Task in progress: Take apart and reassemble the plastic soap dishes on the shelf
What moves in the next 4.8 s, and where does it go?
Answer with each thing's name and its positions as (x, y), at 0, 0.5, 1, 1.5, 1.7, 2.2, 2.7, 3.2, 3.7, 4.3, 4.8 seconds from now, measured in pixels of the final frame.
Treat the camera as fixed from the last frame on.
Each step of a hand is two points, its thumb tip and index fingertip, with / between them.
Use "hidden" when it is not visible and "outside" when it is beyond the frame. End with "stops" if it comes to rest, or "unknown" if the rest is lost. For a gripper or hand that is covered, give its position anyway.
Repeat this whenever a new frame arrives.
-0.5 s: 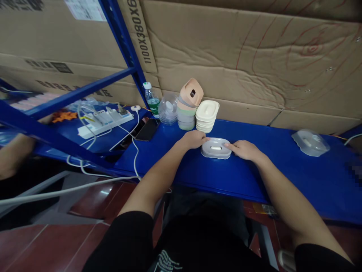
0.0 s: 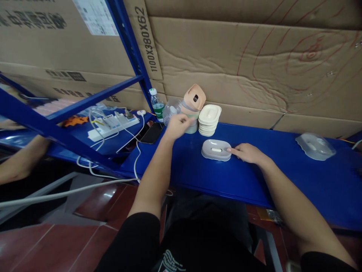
gray slotted soap dish tray: (217, 150) (216, 150) (216, 150) (216, 150) (217, 151) (217, 151) (217, 151) (218, 150) (221, 147) (281, 142) (294, 142)
clear soap dish lid: (172, 110) (173, 110) (172, 108) (165, 88) (185, 97) (221, 135) (218, 142) (218, 145) (222, 142) (281, 137) (294, 138)
left hand: (193, 119)/(187, 127) (179, 119)/(169, 102) (176, 116)/(170, 105) (162, 105)/(161, 103) (164, 111)/(180, 115) (210, 123)/(206, 140) (211, 134)/(209, 140) (210, 138)/(207, 145) (214, 138)/(211, 141) (216, 147)/(212, 141) (217, 147)/(214, 141)
right hand: (227, 149)/(238, 159) (227, 149)/(238, 159) (226, 149)/(237, 159) (227, 149)/(236, 158) (232, 141)/(233, 142) (233, 139)/(231, 135) (228, 143)/(226, 137) (227, 147)/(225, 138) (224, 158)/(221, 139) (271, 141)/(275, 137) (267, 133)/(270, 131)

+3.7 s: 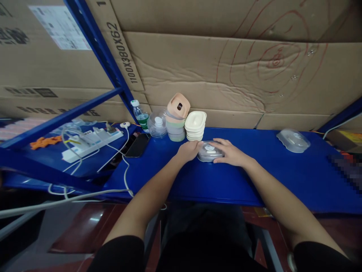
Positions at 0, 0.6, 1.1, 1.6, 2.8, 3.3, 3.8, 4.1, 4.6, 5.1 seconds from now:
gray slotted soap dish tray: (209, 153) (264, 140) (275, 140) (282, 139) stops
clear soap dish lid: (209, 148) (263, 136) (274, 136) (281, 135) stops
cream soap dish base: (196, 120) (196, 120) (196, 120) (196, 122) (219, 146) (216, 155) (216, 155) (215, 156) (213, 160) (213, 160)
pink slotted soap dish tray: (179, 106) (179, 106) (179, 106) (179, 106) (179, 106) (179, 106) (180, 106) (181, 103) (212, 124) (216, 138)
left hand: (203, 143)/(201, 147) (206, 152)/(202, 147) (206, 152)/(203, 146) (203, 141)/(199, 126) (214, 159)/(210, 148) (208, 152)/(206, 148) (186, 121)/(179, 112) (183, 119)/(178, 117) (192, 129)/(193, 133) (198, 129)/(205, 140)
right hand: (214, 163)/(209, 144) (256, 141)/(259, 136) (251, 133)/(254, 131) (252, 134)/(257, 132) (226, 141)/(225, 140) (223, 151)/(222, 147) (222, 153)/(221, 149) (220, 153)/(219, 151) (223, 144)/(226, 129) (227, 137)/(229, 148)

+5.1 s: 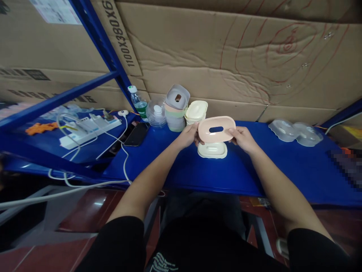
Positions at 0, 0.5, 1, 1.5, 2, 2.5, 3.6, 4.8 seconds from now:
pink slotted soap dish tray: (217, 129) (214, 136) (213, 146) (214, 147) (213, 142) stops
clear soap dish lid: (157, 112) (157, 112) (157, 112) (157, 112) (157, 112) (157, 112) (155, 111) (213, 127)
left hand: (198, 119)/(205, 131) (204, 134)/(204, 136) (204, 143)/(199, 147) (208, 145)/(203, 143) (206, 139)/(202, 137) (206, 142)/(202, 141) (162, 119)/(158, 110) (196, 121)/(197, 133)
right hand: (228, 128)/(230, 139) (222, 136)/(231, 149) (219, 140)/(229, 149) (221, 139)/(228, 148) (223, 135)/(229, 145) (222, 137)/(227, 146) (220, 137)/(227, 147) (229, 132)/(228, 126)

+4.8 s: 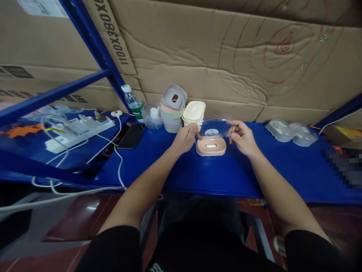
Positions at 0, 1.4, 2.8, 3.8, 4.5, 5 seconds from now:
pink slotted soap dish tray: (211, 146) (212, 145) hidden (267, 130) stops
clear soap dish lid: (213, 129) (212, 141) hidden (267, 126) stops
cream soap dish base: (195, 111) (195, 111) (195, 111) (193, 112) (217, 123) (217, 124)
left hand: (194, 122)/(196, 134) (205, 138)/(203, 145) (207, 144)/(202, 139) (194, 125)/(194, 120) (208, 139)/(203, 133) (208, 139)/(202, 135)
right hand: (229, 134)/(227, 127) (221, 134)/(231, 147) unknown

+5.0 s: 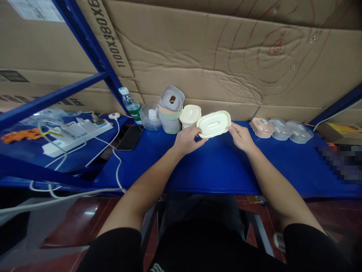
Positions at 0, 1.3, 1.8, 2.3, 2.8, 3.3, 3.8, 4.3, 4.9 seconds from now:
cream soap dish base: (214, 124) (210, 139) (208, 150) (208, 150) (208, 150) (207, 150) (207, 150) (206, 156) (206, 157)
gray slotted soap dish tray: (172, 99) (172, 99) (173, 99) (171, 96) (168, 92) (211, 119) (210, 137) (207, 147) (207, 146)
left hand: (206, 138)/(200, 135) (194, 143)/(195, 143) (177, 115)/(168, 102) (174, 114)/(168, 109) (173, 110)/(164, 106) (192, 124)/(190, 127) (200, 132)/(200, 128) (198, 143)/(196, 147) (152, 113)/(149, 109)
right hand: (228, 127)/(222, 123) (225, 140)/(215, 138) (221, 144)/(212, 146) (220, 143)/(212, 147) (219, 144)/(211, 145) (226, 130)/(231, 111) (217, 137)/(226, 144) (212, 144)/(224, 151) (213, 144)/(224, 151)

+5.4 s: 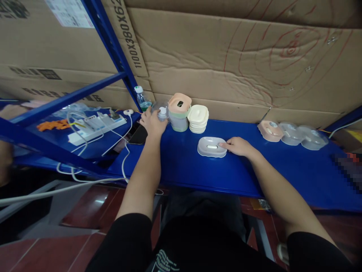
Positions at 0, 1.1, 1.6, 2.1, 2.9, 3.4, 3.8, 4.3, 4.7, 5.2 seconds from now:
gray slotted soap dish tray: (212, 147) (212, 147) (212, 147) (212, 147) (213, 147) (212, 148) (212, 148) (213, 147) (213, 145) (245, 128)
clear soap dish lid: (161, 112) (159, 107) (150, 98) (178, 99) (214, 134) (212, 141) (212, 142) (212, 142) (213, 140) (246, 124)
left hand: (167, 120)/(161, 111) (168, 119)/(152, 101) (160, 112)/(139, 97) (179, 116)/(176, 109) (208, 132)/(207, 128) (208, 137)/(204, 144) (207, 137)/(203, 144) (207, 138)/(204, 145) (206, 133)/(204, 141) (207, 136)/(204, 136)
right hand: (219, 144)/(229, 152) (218, 144)/(229, 152) (219, 144)/(228, 152) (219, 143)/(229, 149) (225, 132)/(223, 127) (222, 138)/(219, 139) (222, 138)/(220, 142) (222, 138)/(221, 144) (221, 139)/(218, 132) (239, 132)/(244, 125)

